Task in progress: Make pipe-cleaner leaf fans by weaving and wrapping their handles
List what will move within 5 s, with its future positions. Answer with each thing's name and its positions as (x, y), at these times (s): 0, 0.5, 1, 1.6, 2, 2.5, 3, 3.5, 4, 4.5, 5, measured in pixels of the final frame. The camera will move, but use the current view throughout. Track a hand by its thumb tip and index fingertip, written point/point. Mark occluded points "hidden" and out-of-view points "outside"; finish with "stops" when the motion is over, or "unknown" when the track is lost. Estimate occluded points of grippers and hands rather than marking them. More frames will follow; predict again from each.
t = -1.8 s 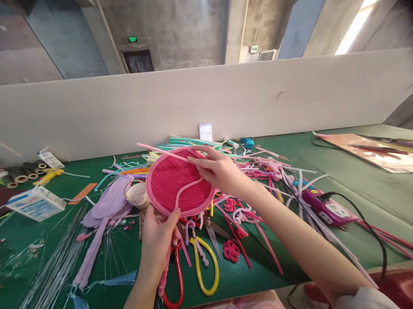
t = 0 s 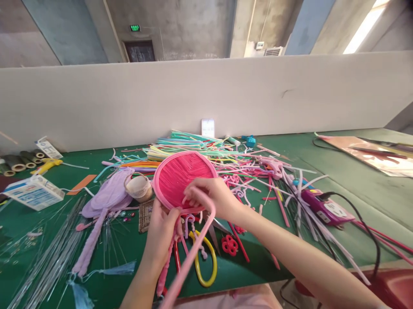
round magenta pipe-cleaner fan: (183, 182) (192, 190) stops
long light pink pipe cleaner: (212, 209) (241, 199) (209, 184) (237, 233) (230, 236) (232, 239) (238, 231) (237, 230) (234, 232) (224, 236) (241, 221)
left hand: (183, 205)/(176, 195) (183, 215)/(183, 207) (184, 218)/(187, 218) (187, 210)/(186, 215) (187, 215)/(185, 219) (185, 209)/(182, 223) (187, 211)/(188, 208) (174, 209)/(173, 217) (186, 210)/(186, 215) (187, 212)/(186, 225) (185, 215)/(188, 218)
right hand: (189, 190)/(188, 197) (197, 196)/(195, 206) (198, 201)/(196, 210) (192, 208)/(190, 212) (201, 204)/(197, 205) (200, 205)/(198, 208) (196, 206)/(195, 209) (207, 200)/(206, 204) (198, 206)/(199, 206) (199, 205)/(199, 210) (197, 205)/(201, 213)

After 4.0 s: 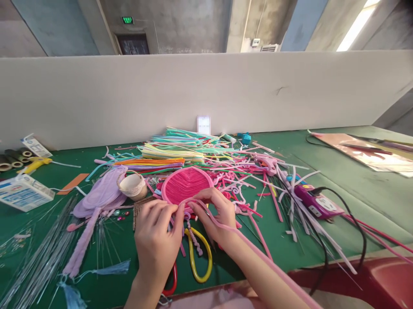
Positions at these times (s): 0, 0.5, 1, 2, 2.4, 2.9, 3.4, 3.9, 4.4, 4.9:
long light pink pipe cleaner: (229, 229) (219, 233) (236, 217) (228, 197) (227, 195) (219, 206) (216, 212) (214, 219) (201, 191) (206, 184)
left hand: (181, 208)/(181, 213) (182, 210)/(181, 224) (180, 213)/(183, 216) (186, 211)/(186, 206) (186, 209)/(185, 212) (185, 211)/(186, 210) (179, 215)/(185, 212) (176, 207)/(184, 209) (184, 214)/(187, 210) (179, 224)/(192, 212)
right hand: (193, 204)/(194, 203) (194, 203)/(194, 208) (192, 203)/(196, 210) (188, 205)/(196, 210) (188, 204)/(189, 210) (190, 202)/(190, 212) (196, 198)/(184, 207) (196, 209)/(179, 199) (193, 199)/(182, 205) (192, 203)/(193, 199)

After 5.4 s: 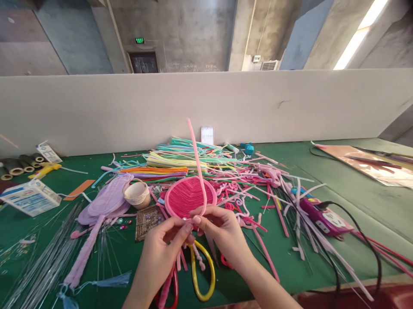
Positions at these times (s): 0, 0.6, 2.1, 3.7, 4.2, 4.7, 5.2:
long light pink pipe cleaner: (204, 196) (199, 211) (195, 239) hidden hidden (212, 182) (209, 180)
left hand: (191, 224)/(192, 228) (181, 220)/(182, 225) (181, 224)/(188, 219) unknown
right hand: (192, 222)/(192, 219) (185, 236)/(190, 232) (187, 242)/(187, 236) unknown

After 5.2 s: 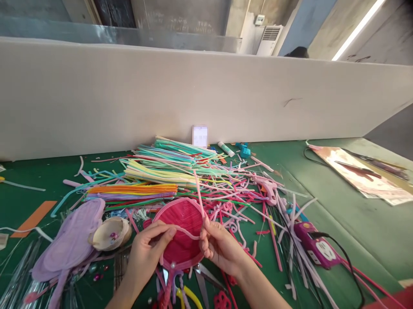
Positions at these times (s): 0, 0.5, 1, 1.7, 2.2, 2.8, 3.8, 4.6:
left hand: (176, 229)/(180, 229) (169, 231)/(173, 228) (170, 230)/(174, 230) (168, 230)/(171, 229) (169, 231)/(172, 231) (168, 235)/(172, 232) (171, 238)/(176, 236) (152, 261)/(150, 259)
right hand: (205, 218)/(200, 237) (208, 218)/(201, 224) (205, 219)/(202, 231) (202, 226)/(200, 229) (203, 220)/(202, 231) (200, 220)/(199, 231) (178, 237)/(181, 240) (183, 232)/(194, 233)

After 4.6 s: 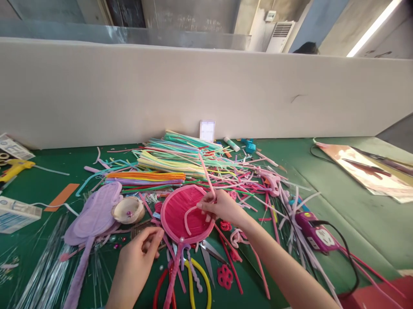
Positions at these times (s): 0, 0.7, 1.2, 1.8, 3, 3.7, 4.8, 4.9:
round magenta pipe-cleaner fan: (187, 215) (187, 215) (187, 215) (198, 205) (193, 192) (164, 185) (193, 183) (198, 183)
long light pink pipe cleaner: (212, 197) (200, 197) (207, 194) (220, 192) (230, 179) (239, 188) (220, 162) (216, 163)
left hand: (165, 231)/(162, 233) (176, 232)/(161, 221) (179, 227)/(175, 235) (186, 219)/(177, 218) (182, 209)/(180, 223) (179, 213)/(175, 225) (184, 199)/(183, 211) (187, 201)/(185, 214)
right hand: (192, 208)/(201, 212) (181, 206)/(189, 210) (190, 202)/(198, 208) (206, 194)/(209, 202) (234, 172)/(224, 176) (237, 176)/(233, 180) (213, 173)/(212, 178) (206, 175)/(207, 179)

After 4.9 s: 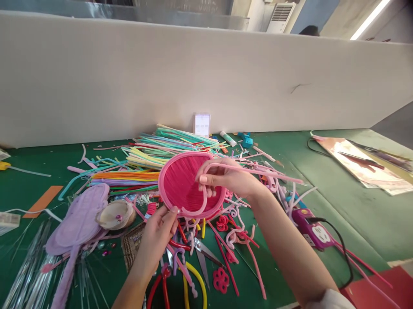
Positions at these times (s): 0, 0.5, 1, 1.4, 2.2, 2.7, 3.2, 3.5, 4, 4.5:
round magenta pipe-cleaner fan: (192, 185) (190, 183) (203, 185) (204, 186) (173, 174) (178, 175) (183, 181) (184, 183) (191, 189) (189, 189)
long light pink pipe cleaner: (210, 166) (208, 168) hidden hidden (209, 181) (224, 183) (210, 177) (211, 176) (200, 188) (204, 194)
left hand: (179, 206)/(178, 219) (180, 209)/(179, 223) (175, 215)/(176, 202) (173, 215)/(173, 203) (171, 202)/(168, 218) (174, 207)/(171, 207) (178, 204)/(174, 214) (178, 205)/(174, 216) (173, 205)/(169, 226) (172, 206)/(167, 227)
right hand: (198, 180)/(200, 184) (197, 180)/(198, 182) (205, 180)/(203, 173) (207, 178)/(203, 174) (222, 173)/(214, 177) (207, 191)/(213, 197) (194, 186)/(199, 189) (199, 187)/(199, 189) (200, 184)/(194, 192) (203, 186)/(199, 197)

